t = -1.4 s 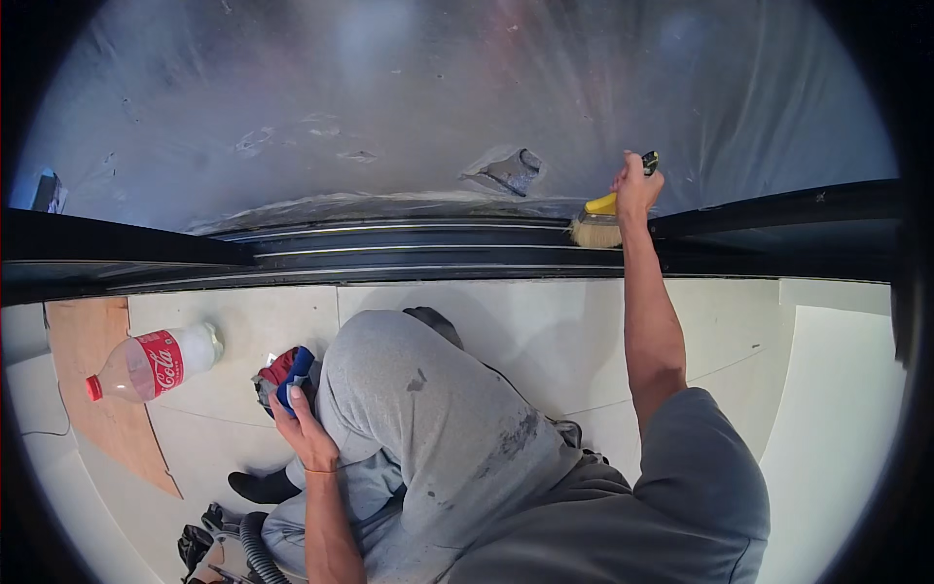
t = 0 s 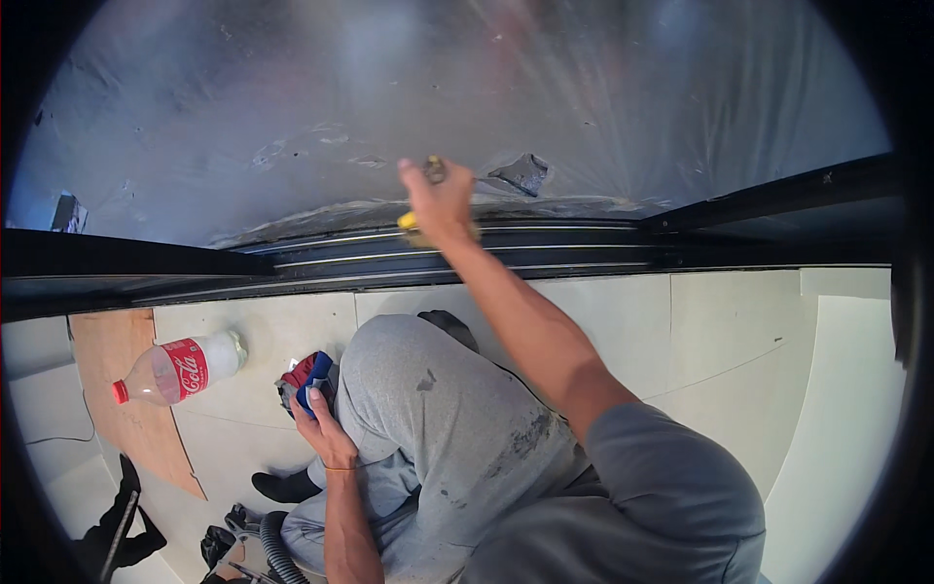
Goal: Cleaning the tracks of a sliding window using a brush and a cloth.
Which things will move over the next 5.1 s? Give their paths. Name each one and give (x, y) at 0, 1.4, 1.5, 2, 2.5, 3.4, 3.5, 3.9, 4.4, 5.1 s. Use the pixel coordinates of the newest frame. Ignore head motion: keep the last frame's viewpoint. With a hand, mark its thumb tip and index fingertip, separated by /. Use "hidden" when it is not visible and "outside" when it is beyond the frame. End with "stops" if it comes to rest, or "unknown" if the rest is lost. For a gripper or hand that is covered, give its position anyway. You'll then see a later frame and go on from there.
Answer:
yellow-handled paintbrush: (416, 216) (308, 200) (355, 193) (432, 241) (445, 257) (286, 197) (313, 183) (366, 216) (290, 225) (318, 224)
left hand: (308, 385)/(312, 378) (315, 387)/(321, 387) (317, 386)/(322, 383) (322, 379)/(324, 371) (327, 379)/(328, 373) stops
right hand: (403, 159)/(414, 184) (315, 136)/(316, 159) (371, 136)/(377, 160) (437, 252)/(431, 230) (459, 255)/(429, 236) (273, 215)/(277, 197) (297, 198)/(302, 180) (363, 222)/(377, 208) (292, 234)/(295, 218) (314, 233)/(331, 222)

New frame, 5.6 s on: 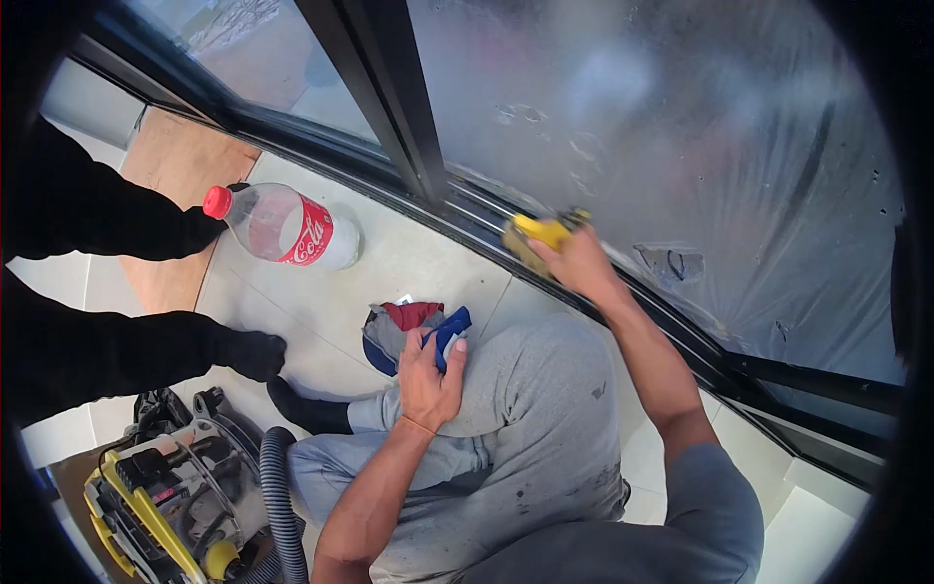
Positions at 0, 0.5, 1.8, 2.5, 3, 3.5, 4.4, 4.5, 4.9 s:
yellow-handled paintbrush: (541, 232) (555, 224) (534, 203) (488, 198) (472, 226) (497, 228) (546, 188) (548, 195) (500, 192)
left hand: (462, 341)/(450, 334) (463, 340)/(452, 331) (474, 341)/(455, 329) (476, 337)/(456, 326) (479, 335)/(459, 323) stops
right hand: (534, 241)/(546, 225) (546, 228)/(566, 225) (514, 211)/(519, 193) (476, 208)/(481, 195) (474, 240)/(467, 220) (494, 237)/(506, 226) (517, 188)/(527, 183) (522, 193)/(532, 189) (487, 196)/(503, 189)

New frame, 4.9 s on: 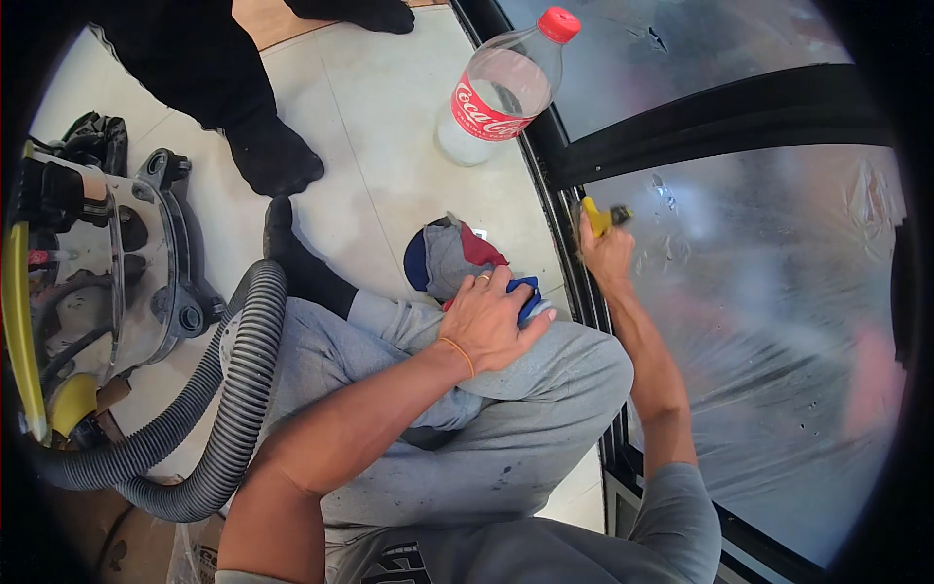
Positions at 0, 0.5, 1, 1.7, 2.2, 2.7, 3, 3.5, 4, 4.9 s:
yellow-handled paintbrush: (595, 219) (586, 221) (565, 257) (593, 238) (595, 211) (593, 233) (619, 236) (579, 220) (582, 218) (581, 271)
blue and light gray cloth: (525, 298) (528, 298) (532, 298) (542, 302) (537, 306) (540, 306) (536, 305) (539, 308) (543, 307) (555, 320)
left hand: (547, 315)/(523, 292) (550, 316)/(525, 292) (554, 317)/(526, 290) (560, 323)/(533, 290) (557, 325)/(533, 292) (556, 325)/(529, 295) (558, 324)/(531, 294) (558, 324)/(530, 297) (562, 324)/(535, 297) (580, 263)/(569, 291)
right hand: (587, 214)/(596, 218) (580, 224)/(588, 215) (582, 271)/(586, 245) (595, 264)/(592, 267) (595, 223)/(589, 232) (595, 243)/(589, 252) (625, 251)/(610, 256) (590, 242)/(584, 249) (588, 234)/(581, 240) (602, 325)/(601, 291)

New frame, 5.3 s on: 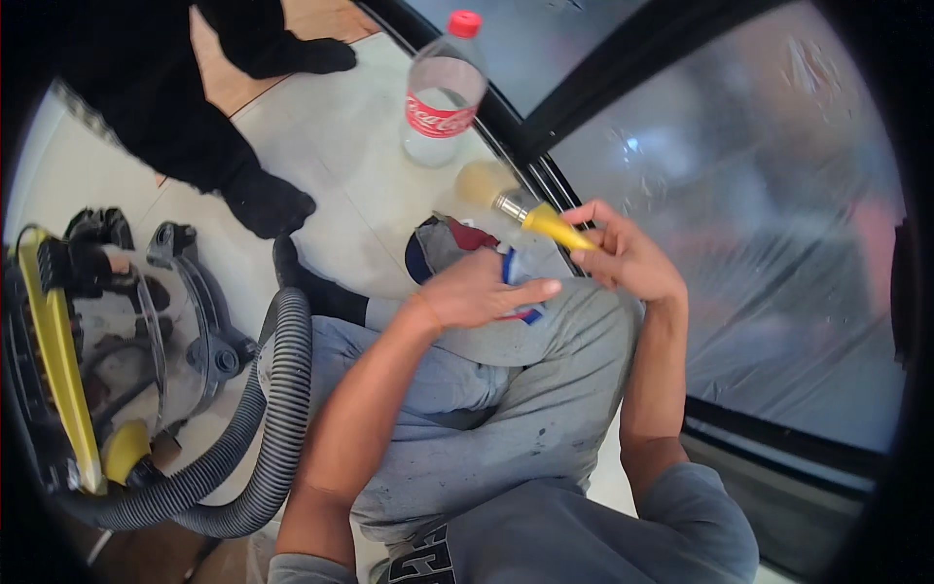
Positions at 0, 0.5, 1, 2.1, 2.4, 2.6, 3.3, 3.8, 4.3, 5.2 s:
yellow-handled paintbrush: (534, 218) (554, 198) (606, 224) (559, 263) (488, 193) (564, 258) (663, 218) (675, 239) (668, 237) (667, 236)
blue and light gray cloth: (522, 285) (358, 215) (340, 226) stops
maroon, gray and navy cloth: (444, 247) (444, 247) (449, 251) (464, 268) (457, 272) (451, 262) (448, 215) (503, 192) (540, 189) (539, 192)
left hand: (553, 275)/(525, 278) (362, 201)/(342, 197) (446, 226)/(451, 202) (452, 258)/(442, 242) (440, 274)/(432, 264) (442, 265)/(430, 260) (460, 215)/(460, 213) (523, 195)/(511, 198) (544, 185)/(533, 168) (543, 193)/(531, 174)
right hand: (576, 251)/(569, 221) (564, 248)/(577, 214) (626, 268)/(627, 242) (570, 233)/(564, 225) (536, 200)/(535, 190) (583, 238)/(579, 231) (652, 255)/(654, 249) (664, 259)/(659, 255) (655, 260)/(652, 255) (654, 261)/(651, 254)

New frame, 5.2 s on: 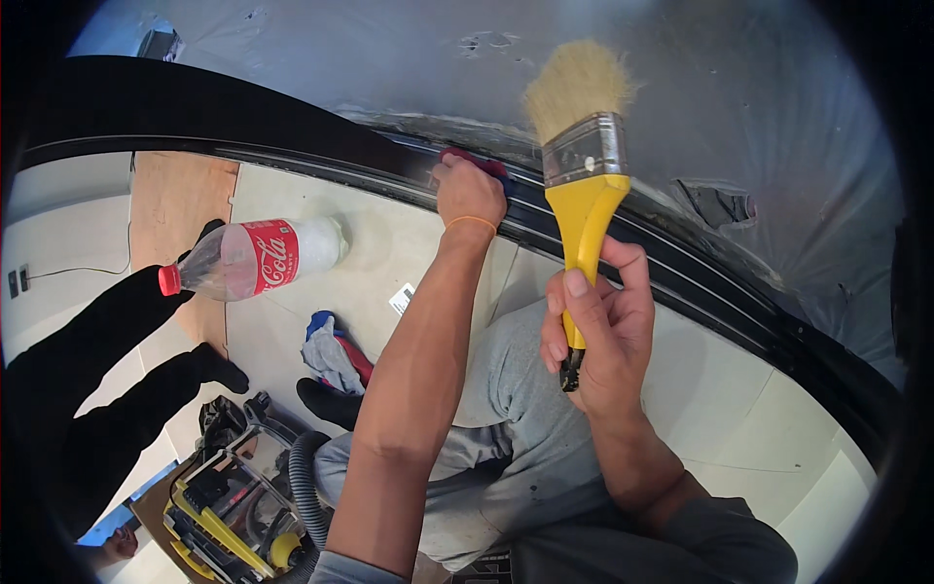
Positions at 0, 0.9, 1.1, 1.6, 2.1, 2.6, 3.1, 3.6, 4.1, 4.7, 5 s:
yellow-handled paintbrush: (585, 190) (575, 188) (563, 187) (570, 188) (578, 190) stops
maroon, gray and navy cloth: (476, 166) (461, 173) (454, 176) (456, 172) (471, 199) (457, 185) (500, 207) (510, 212) (490, 195) (521, 212) (427, 202)
left hand: (473, 171)/(447, 161) (466, 188)/(443, 172) (466, 186)/(443, 167) (462, 182)/(442, 166) (468, 209)/(441, 183) (450, 196)/(426, 180) (493, 211)/(470, 191) (502, 215)/(482, 195) (489, 201)/(478, 176) (525, 222)/(512, 205) (425, 215)/(415, 191)
right hand: (567, 273)/(577, 237) (572, 268)/(574, 237) (566, 266)/(567, 235) (570, 261)/(573, 235) (588, 257)/(582, 232) (589, 255)/(580, 228) (587, 258)/(583, 230) (589, 256)/(583, 232) stops

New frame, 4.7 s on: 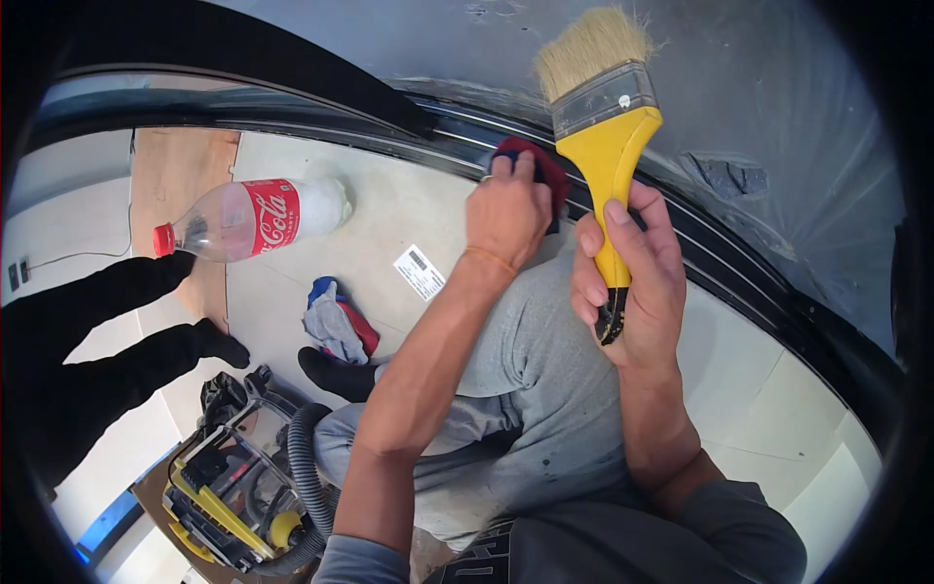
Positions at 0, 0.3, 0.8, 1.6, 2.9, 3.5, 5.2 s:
maroon, gray and navy cloth: (534, 172) (436, 163) (503, 190) (532, 199) (500, 187) (491, 184) (485, 177)
left hand: (538, 182)/(524, 166) (434, 175)/(423, 152) (498, 197)/(491, 176) (528, 212)/(521, 195) (501, 200)/(494, 179) (489, 195)/(480, 175) (481, 197)/(483, 172)
right hand: (620, 201)/(607, 180) (618, 200)/(604, 179) (619, 199)/(610, 181) (620, 198)/(606, 179) (625, 199)/(609, 181) (622, 197)/(607, 177) (638, 192)/(615, 176)

